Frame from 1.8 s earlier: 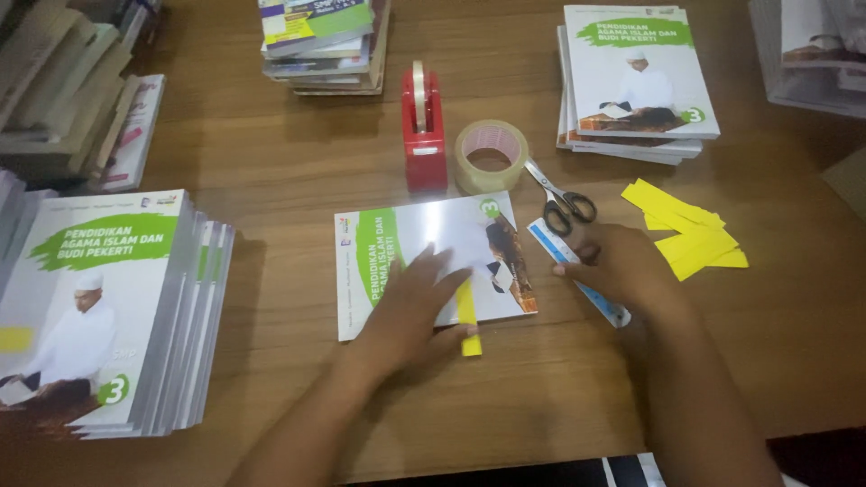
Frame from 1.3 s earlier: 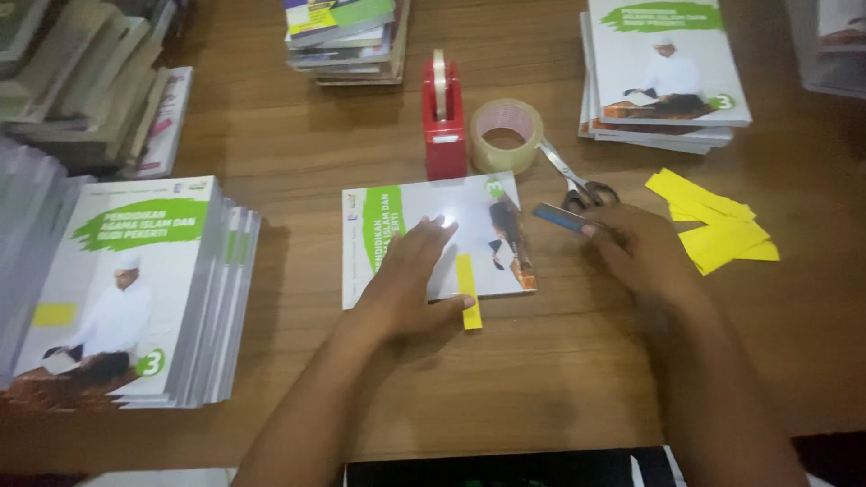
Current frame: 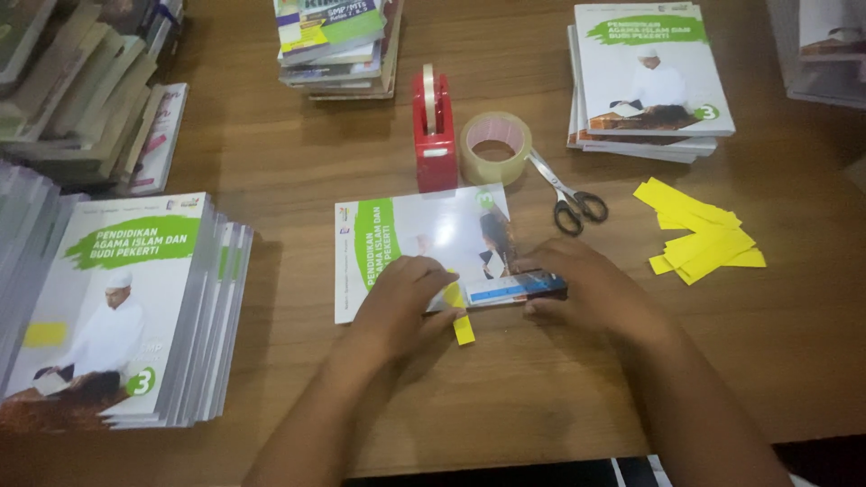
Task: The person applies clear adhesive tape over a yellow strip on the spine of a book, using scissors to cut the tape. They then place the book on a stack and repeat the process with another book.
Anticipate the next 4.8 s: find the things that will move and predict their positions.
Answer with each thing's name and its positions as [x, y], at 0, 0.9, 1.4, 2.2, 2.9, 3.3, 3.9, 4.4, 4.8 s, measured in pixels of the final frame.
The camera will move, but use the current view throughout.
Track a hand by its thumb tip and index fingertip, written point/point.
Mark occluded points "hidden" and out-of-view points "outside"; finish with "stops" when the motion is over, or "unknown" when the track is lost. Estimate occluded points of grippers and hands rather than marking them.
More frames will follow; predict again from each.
right hand: [526, 314]/[516, 269] [535, 309]/[527, 288] stops

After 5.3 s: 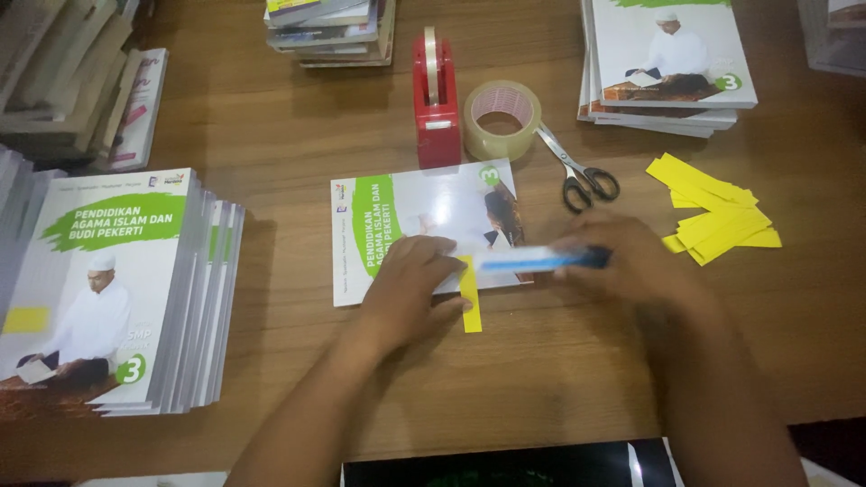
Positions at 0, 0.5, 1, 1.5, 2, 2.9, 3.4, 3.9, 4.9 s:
blue and white ruler: [548, 258] [549, 228] [522, 220] stops
right hand: [562, 273]/[553, 253] [546, 233]/[556, 210] [442, 116]/[447, 128] [435, 121]/[446, 130] [441, 120]/[438, 119] [449, 142]/[460, 133] [443, 150]/[460, 139] [468, 189]/[477, 170] [485, 280]/[476, 234]

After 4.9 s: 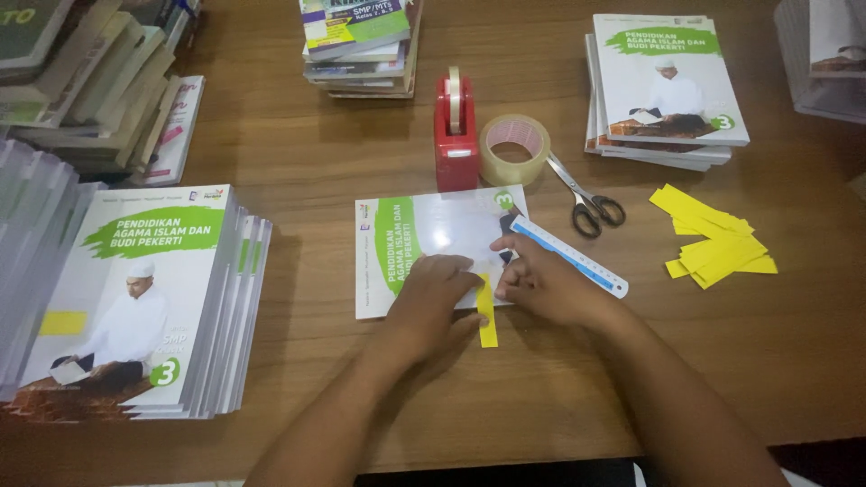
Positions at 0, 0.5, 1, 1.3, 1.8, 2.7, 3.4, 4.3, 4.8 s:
black-handled scissors: [583, 198] [583, 198] [583, 198] [583, 198] [583, 198] [583, 198] [605, 194] [596, 198] [594, 193]
left hand: [479, 319]/[480, 283] [477, 318]/[479, 285] [476, 319]/[478, 286] [475, 318]/[478, 285] [475, 319]/[478, 282] [477, 298]/[476, 262] [456, 275]/[445, 241] [435, 285]/[409, 241] [486, 258]/[472, 220]
right hand: [500, 294]/[492, 251] [496, 295]/[487, 260] [487, 299]/[482, 264] [491, 292]/[495, 259] [498, 278]/[501, 257] [528, 263]/[529, 250] [587, 230]/[604, 200] [564, 235]/[584, 211] [564, 235]/[579, 208]

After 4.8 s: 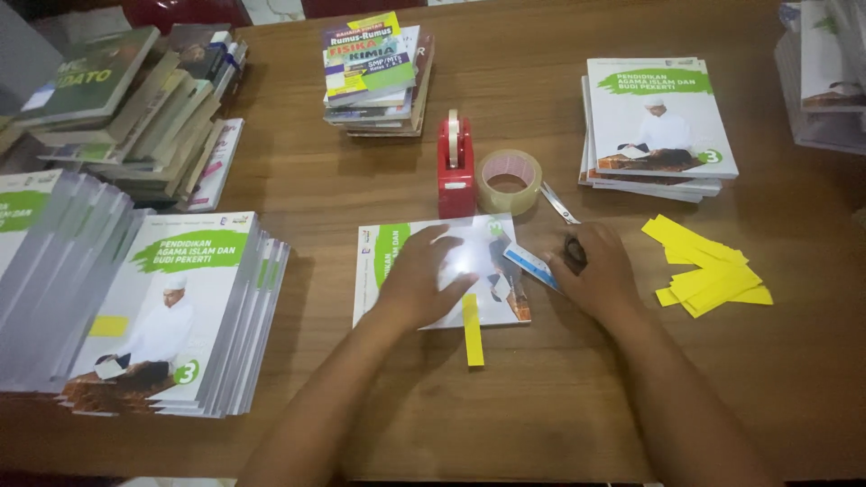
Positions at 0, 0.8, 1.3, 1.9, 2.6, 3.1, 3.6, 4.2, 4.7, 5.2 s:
wide roll of clear tape: [509, 181] [524, 174] [503, 330] [535, 383] [507, 453] [505, 473] [513, 460] [494, 421] [492, 407] [494, 405]
left hand: [470, 279]/[459, 244] [527, 201]/[530, 183] [456, 293]/[489, 279] [497, 399]/[498, 367] [468, 421]/[470, 426] [477, 429]/[475, 435] [472, 336]/[473, 340] [481, 303]/[479, 306] [468, 282]/[466, 289] [471, 284]/[467, 292]
right hand: [549, 260]/[564, 235] [583, 234]/[584, 219] [525, 374]/[528, 336] [517, 450]/[542, 423] outside/[516, 464] [491, 422]/[494, 419] unknown

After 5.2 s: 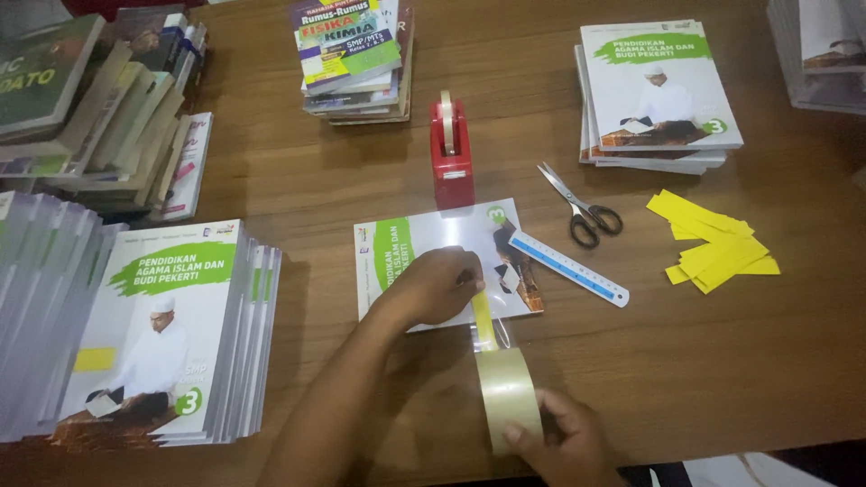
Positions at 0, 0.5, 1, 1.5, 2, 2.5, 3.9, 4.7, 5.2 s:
yellow paper strip: [483, 319] [483, 319] [483, 319] [483, 319] [483, 319] [483, 319] [485, 315] [501, 319] [468, 286]
white and green textbook: [445, 266] [445, 266] [445, 266] [445, 266] [445, 266] [445, 266] [445, 268] [455, 315] [452, 355]
wide roll of clear tape: [510, 400] [510, 388] [508, 388] [506, 385] [507, 385] [509, 383] [508, 382] [524, 394] [496, 340]
left hand: [478, 281]/[474, 289] [477, 281]/[475, 286] [473, 280]/[471, 288] [470, 279]/[468, 287] [470, 283]/[463, 287] [451, 276]/[452, 277] [459, 333]/[480, 283] [455, 321]/[448, 308] [436, 283]/[428, 294]
right hand: [508, 428]/[506, 402] [514, 404]/[508, 382] [508, 402]/[501, 386] [507, 397]/[501, 383] [505, 425]/[508, 397] [500, 446]/[518, 395] [522, 435]/[517, 411] [540, 454]/[531, 410] [515, 366]/[501, 361]

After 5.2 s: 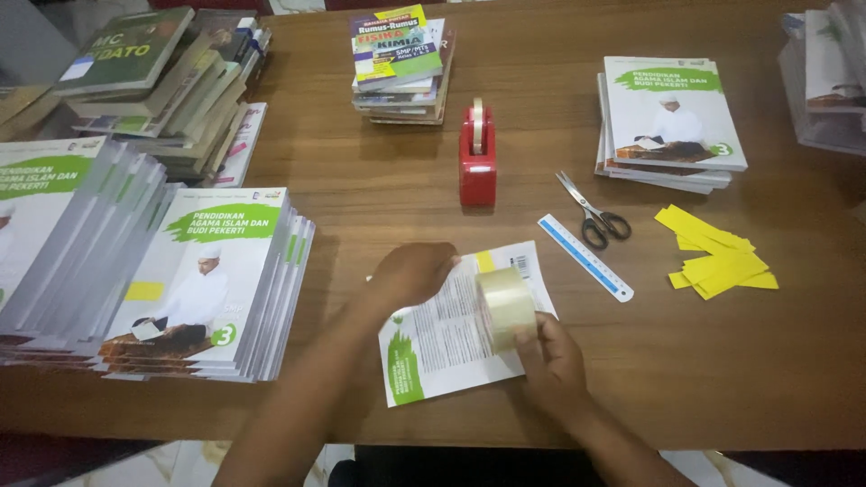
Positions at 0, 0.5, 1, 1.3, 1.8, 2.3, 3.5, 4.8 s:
left hand: [456, 257]/[447, 269] [462, 309]/[458, 264] [476, 330]/[475, 241] [474, 327]/[490, 243] [473, 319]/[496, 269] [471, 326]/[476, 276] [456, 279]/[473, 261] [450, 265]/[474, 262]
right hand: [521, 333]/[508, 331] [514, 344]/[512, 336] [506, 355]/[511, 334] [503, 357]/[507, 336] [503, 352]/[506, 327] [504, 354]/[508, 329] [495, 365]/[516, 325] [490, 362]/[503, 324]

